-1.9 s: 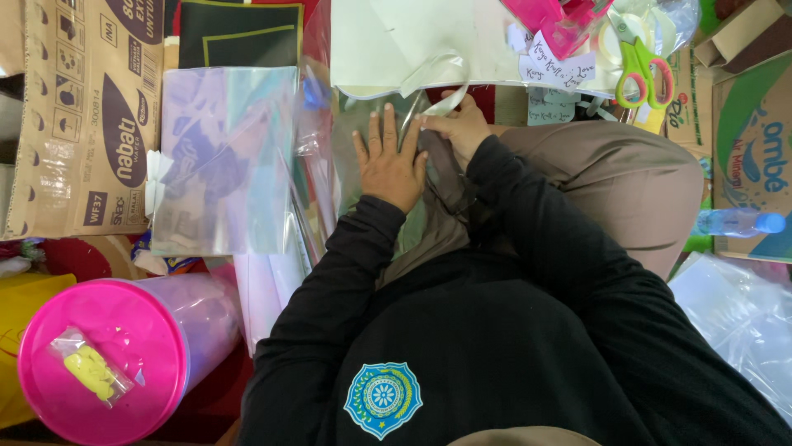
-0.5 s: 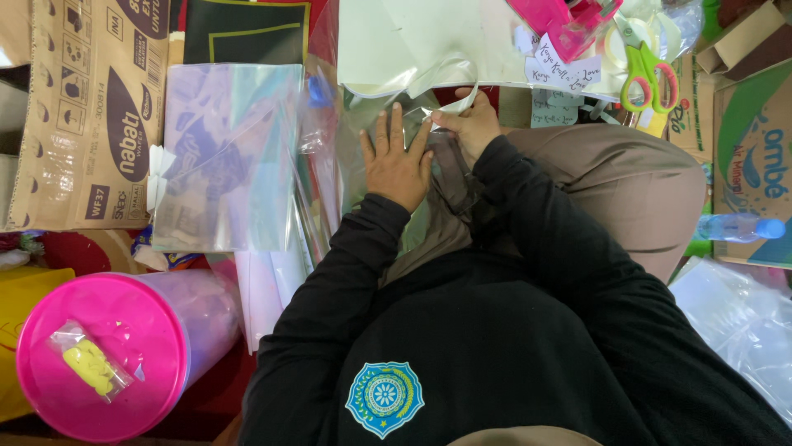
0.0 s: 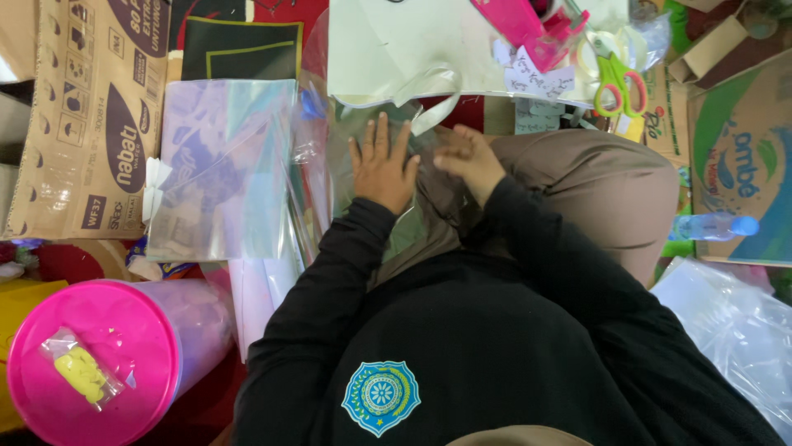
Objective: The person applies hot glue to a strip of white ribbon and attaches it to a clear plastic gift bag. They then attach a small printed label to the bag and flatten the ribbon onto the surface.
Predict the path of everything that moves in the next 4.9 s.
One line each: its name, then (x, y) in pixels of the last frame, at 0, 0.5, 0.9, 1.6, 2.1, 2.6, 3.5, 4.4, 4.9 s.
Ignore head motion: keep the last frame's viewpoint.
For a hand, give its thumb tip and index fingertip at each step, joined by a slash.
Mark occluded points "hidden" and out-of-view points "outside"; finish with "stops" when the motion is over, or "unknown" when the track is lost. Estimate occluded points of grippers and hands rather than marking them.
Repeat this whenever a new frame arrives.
clear plastic gift bag: (384, 180) (407, 188) (409, 194) (400, 190) (404, 187) (411, 187) (407, 168) stops
white 'Karya Kraft' paper label: (540, 82) (540, 82) (540, 82) (540, 82) (540, 82) (546, 86) (425, 166) (410, 173) (425, 177)
white '@flowlie gift' paper label: hidden hidden hidden hidden hidden hidden hidden (528, 32) (566, 105)
left hand: (418, 157)/(408, 123) (382, 170)/(365, 136) (356, 223)/(333, 197) (354, 219)/(328, 196) (353, 217)/(322, 194) (364, 211)/(335, 183) (444, 170)/(450, 167) (429, 177)/(435, 171) (440, 184)/(442, 167)
right hand: (432, 160)/(454, 130) (462, 190)/(465, 159) (475, 166)/(487, 123) outside (613, 180)/(633, 179) (563, 96)/(559, 95) (495, 142)/(493, 116) (532, 51)/(526, 42) (585, 107)/(605, 105)

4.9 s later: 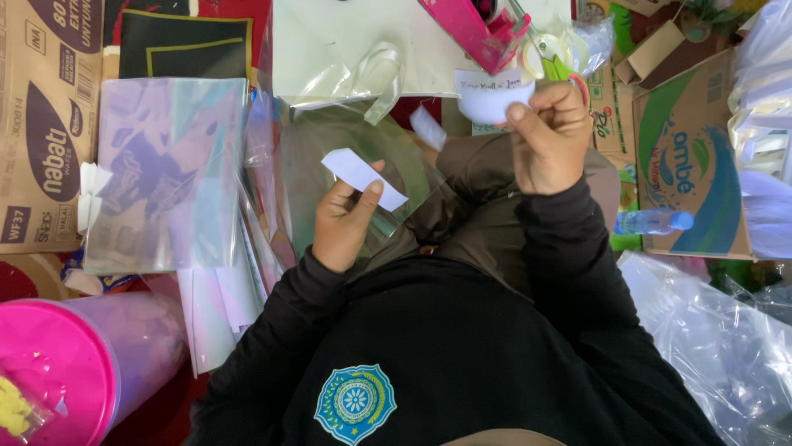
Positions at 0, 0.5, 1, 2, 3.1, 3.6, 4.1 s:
white 'Karya Kraft' paper label: (364, 178) (399, 190) (390, 192) (386, 178) (356, 168) stops
white '@flowlie gift' paper label: (495, 104) (450, 154) (460, 165) (401, 187) (377, 188) stops
left hand: (378, 186)/(381, 168) (410, 199)/(415, 177) (380, 187)/(401, 178) (407, 194)/(402, 189) (372, 185)/(373, 184) (369, 185)/(371, 182) (376, 184)/(378, 181)
right hand: (512, 107)/(531, 104) (468, 190)/(467, 197) (477, 202)/(466, 198) (423, 205)/(416, 204) (508, 75)/(505, 82) (504, 84)/(497, 91) (496, 76)/(490, 80)

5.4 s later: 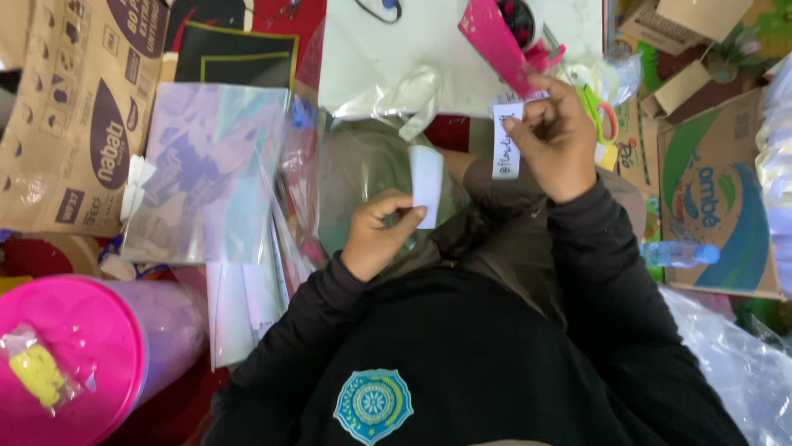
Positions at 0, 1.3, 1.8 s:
white 'Karya Kraft' paper label: (426, 186) outside outside
left hand: (422, 210)/(421, 205) outside outside
right hand: (505, 123)/(525, 81) outside outside

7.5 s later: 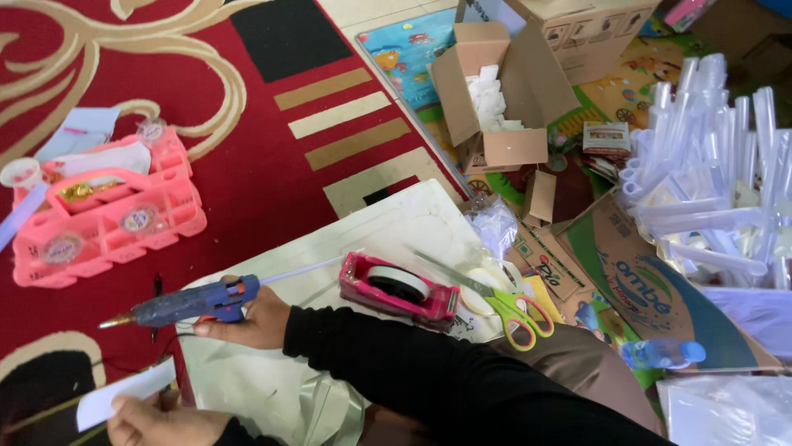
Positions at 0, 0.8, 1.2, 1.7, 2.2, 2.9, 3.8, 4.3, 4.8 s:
white 'Karya Kraft' paper label: (126, 393) (130, 382) (119, 389) (111, 391) (110, 393) (107, 403) (82, 435) stops
blue hot glue gun: (198, 304) (187, 331) (187, 344) (187, 361) (184, 357) (188, 362) (193, 363) (197, 366) (200, 297)
left hand: (127, 394)/(140, 393) (135, 386)/(121, 387) (125, 391)/(110, 396) (125, 393)/(111, 398) (122, 398)/(108, 402) (107, 416)/(95, 414) outside outside outside
right hand: (196, 333)/(203, 317) (172, 369)/(172, 365) (171, 391)/(167, 382) (169, 400)/(181, 386) (169, 388)/(193, 376) (178, 385)/(198, 372) (189, 385)/(208, 366) (192, 383)/(212, 365) (199, 337)/(210, 303)

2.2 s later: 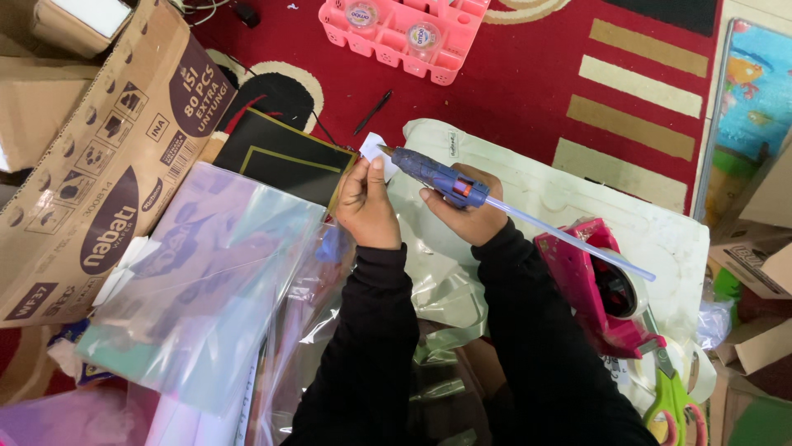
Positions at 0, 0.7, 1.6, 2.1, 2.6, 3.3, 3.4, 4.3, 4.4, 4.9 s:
white 'Karya Kraft' paper label: (376, 152) (367, 157) (344, 162) (340, 166) (344, 167) (388, 160) (442, 190) outside outside outside
blue hot glue gun: (438, 177) (433, 183) (431, 186) (431, 190) (467, 143) (460, 170) stops
left hand: (379, 163)/(369, 157) (362, 166)/(355, 157) (331, 170)/(326, 162) (329, 172)/(323, 166) (329, 172)/(322, 167) (384, 184)/(383, 178) (436, 213)/(442, 209) outside outside outside
right hand: (423, 190)/(442, 198) (423, 193)/(443, 199) (425, 199)/(448, 200) (426, 200)/(449, 202) (448, 172)/(476, 155) (475, 141)/(483, 151) (519, 126)/(513, 140) outside outside outside

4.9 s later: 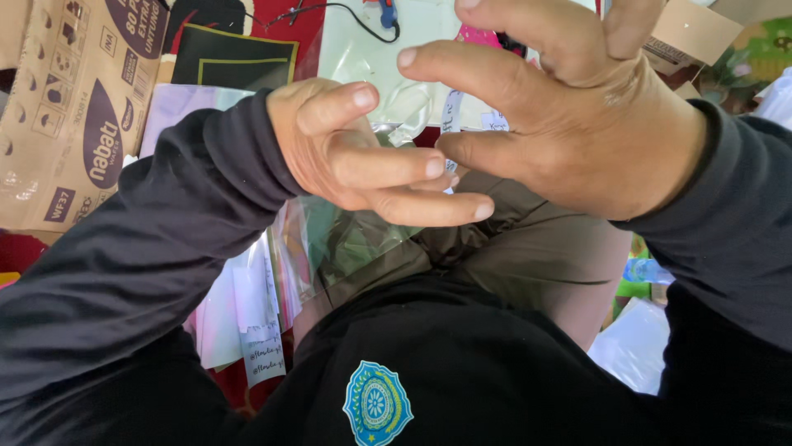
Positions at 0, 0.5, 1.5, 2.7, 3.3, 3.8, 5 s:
clear plastic gift bag: (353, 223) (353, 223) (370, 171) (357, 147) (361, 151) (362, 154) (364, 166)
white 'Karya Kraft' paper label: (450, 136) (428, 109) (410, 86) (381, 94) stops
left hand: (457, 190)/(477, 208) (458, 186)/(470, 193) (364, 103)/(353, 79) (359, 98)/(367, 75) (371, 91)/(370, 82) (378, 93)/(365, 87) (350, 190)/(317, 136)
right hand: (413, 136)/(427, 116) (434, 102)/(435, 134) (417, 82)/(418, 77) (388, 83)/(393, 92) (398, 89)/(376, 86) (405, 121)/(390, 103) (464, 156)/(440, 124)

